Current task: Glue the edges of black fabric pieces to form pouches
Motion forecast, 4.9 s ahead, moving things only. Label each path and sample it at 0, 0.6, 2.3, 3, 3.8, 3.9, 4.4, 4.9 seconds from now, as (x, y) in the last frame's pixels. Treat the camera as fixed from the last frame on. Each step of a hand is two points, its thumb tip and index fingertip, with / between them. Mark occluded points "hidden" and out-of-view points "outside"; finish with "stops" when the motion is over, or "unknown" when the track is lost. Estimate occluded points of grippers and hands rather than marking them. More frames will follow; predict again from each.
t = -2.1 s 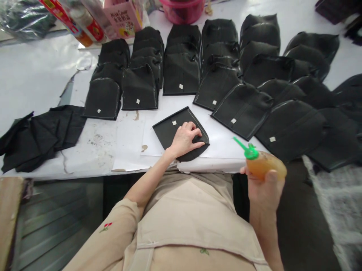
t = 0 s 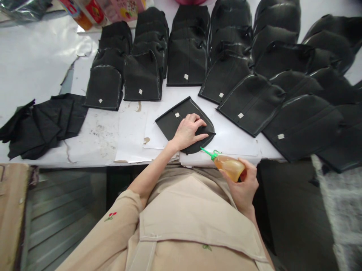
amber glue bottle with green nozzle: (229, 166) (222, 168) (312, 173) (231, 169) (231, 171) (230, 170) (231, 170) (226, 170)
left hand: (206, 136)/(204, 128) (193, 145)/(195, 137) (194, 148)/(196, 134) (200, 143)/(200, 132) stops
right hand: (219, 170)/(238, 160) (213, 172)/(230, 160) (304, 174)/(296, 164) (221, 171)/(242, 163) (219, 172)/(240, 165) (218, 171)/(239, 164) (219, 172)/(240, 165) (217, 172)/(237, 164)

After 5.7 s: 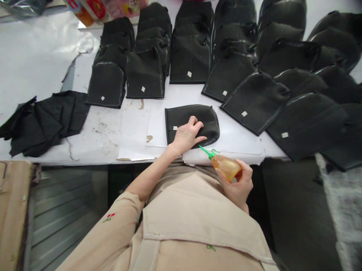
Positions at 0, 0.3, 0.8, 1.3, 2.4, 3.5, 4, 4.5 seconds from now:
amber glue bottle with green nozzle: (225, 166) (219, 165) (209, 162) (197, 160) hidden (255, 133) stops
black pouch piece with white sticker: (192, 126) (191, 127) (190, 126) (189, 126) (192, 128) (131, 114) (119, 72) (133, 86)
left hand: (204, 138)/(201, 128) (205, 135)/(202, 128) (169, 130)/(169, 126) (169, 132)/(169, 128) (168, 127)/(166, 130) (119, 123)/(119, 107) (115, 92)/(110, 79) (131, 107)/(127, 99)
right hand: (216, 169)/(235, 160) (209, 169)/(227, 158) (201, 167)/(216, 154) (191, 165)/(201, 151) unknown

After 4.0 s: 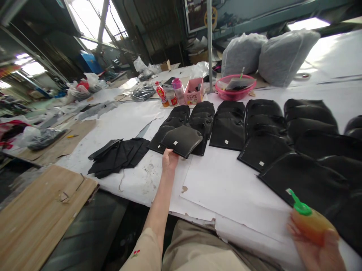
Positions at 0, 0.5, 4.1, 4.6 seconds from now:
amber glue bottle with green nozzle: (312, 224) (310, 223) (304, 221) (306, 221)
black pouch piece with white sticker: (182, 140) (185, 147) (185, 150) (185, 150)
left hand: (173, 149)/(172, 140) (177, 158)/(175, 152) (245, 199)/(237, 179) (220, 250)/(223, 210)
right hand: (325, 229)/(307, 213) (324, 227)/(305, 213) (313, 220)/(300, 207) (322, 227)/(297, 210)

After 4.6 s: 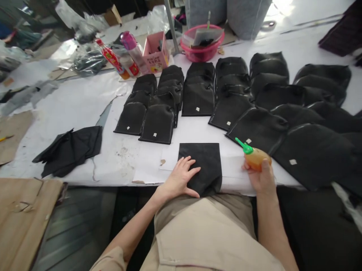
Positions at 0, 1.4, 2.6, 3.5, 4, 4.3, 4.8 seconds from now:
amber glue bottle with green nozzle: (257, 159) (260, 159) (260, 159) (262, 160) (256, 161) (253, 157) (245, 145)
black pouch piece with white sticker: (200, 169) (201, 163) (200, 163) (207, 154) (202, 162) stops
left hand: (198, 197)/(199, 169) (201, 129)/(199, 121) (200, 143)/(200, 146) (204, 142)/(204, 141) (202, 138)/(203, 139) (211, 160)/(209, 143) (213, 166)/(210, 144)
right hand: (266, 160)/(252, 153) (268, 160)/(256, 154) (268, 159)/(256, 154) (271, 161)/(256, 158) (264, 160)/(255, 155) (254, 156)/(256, 151) (238, 149)/(253, 137)

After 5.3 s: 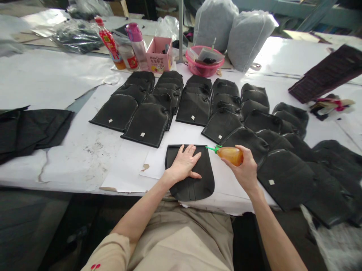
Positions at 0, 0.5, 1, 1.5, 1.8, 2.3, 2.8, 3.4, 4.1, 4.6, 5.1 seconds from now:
amber glue bottle with green nozzle: (230, 155) (230, 154) (233, 160) (236, 168) (238, 176) (241, 187) (243, 195) (245, 197) (244, 202) (246, 207) (250, 204)
black pouch piece with white sticker: (189, 172) (189, 172) (189, 172) (189, 171) (188, 171) (188, 170) (189, 169) (188, 165) stops
left hand: (199, 177)/(200, 154) (200, 177)/(200, 154) (200, 177)/(199, 154) (199, 177)/(199, 153) (199, 176)/(199, 154) (198, 176)/(199, 153) (207, 194)/(203, 169) (207, 191)/(205, 165) (207, 189)/(205, 164) (207, 189)/(205, 164) (204, 190)/(205, 164)
right hand: (222, 157)/(234, 146) (222, 157)/(233, 145) (224, 164)/(235, 151) (227, 172)/(238, 159) (229, 179)/(241, 165) (233, 190)/(244, 176) (235, 197)/(247, 182) (236, 199)/(250, 186) (236, 205)/(251, 192) (237, 210)/(252, 197) (243, 209)/(253, 194)

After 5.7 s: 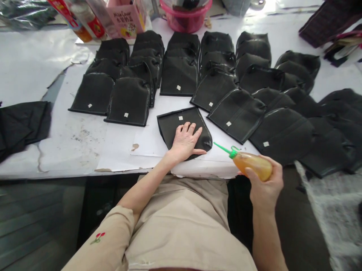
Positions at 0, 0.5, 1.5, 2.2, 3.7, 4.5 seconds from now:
amber glue bottle with green nozzle: (252, 166) (237, 167) (234, 172) (225, 175) (213, 176) (213, 177)
left hand: (205, 151)/(202, 128) (205, 151)/(201, 129) (197, 151)/(198, 132) (191, 149)/(195, 135) (182, 152)/(190, 144) (182, 151)/(189, 143)
right hand: (245, 166)/(262, 157) (226, 170)/(246, 160) (222, 174)/(244, 164) (214, 178)/(234, 167) (202, 180)/(220, 167) (204, 183)/(221, 168)

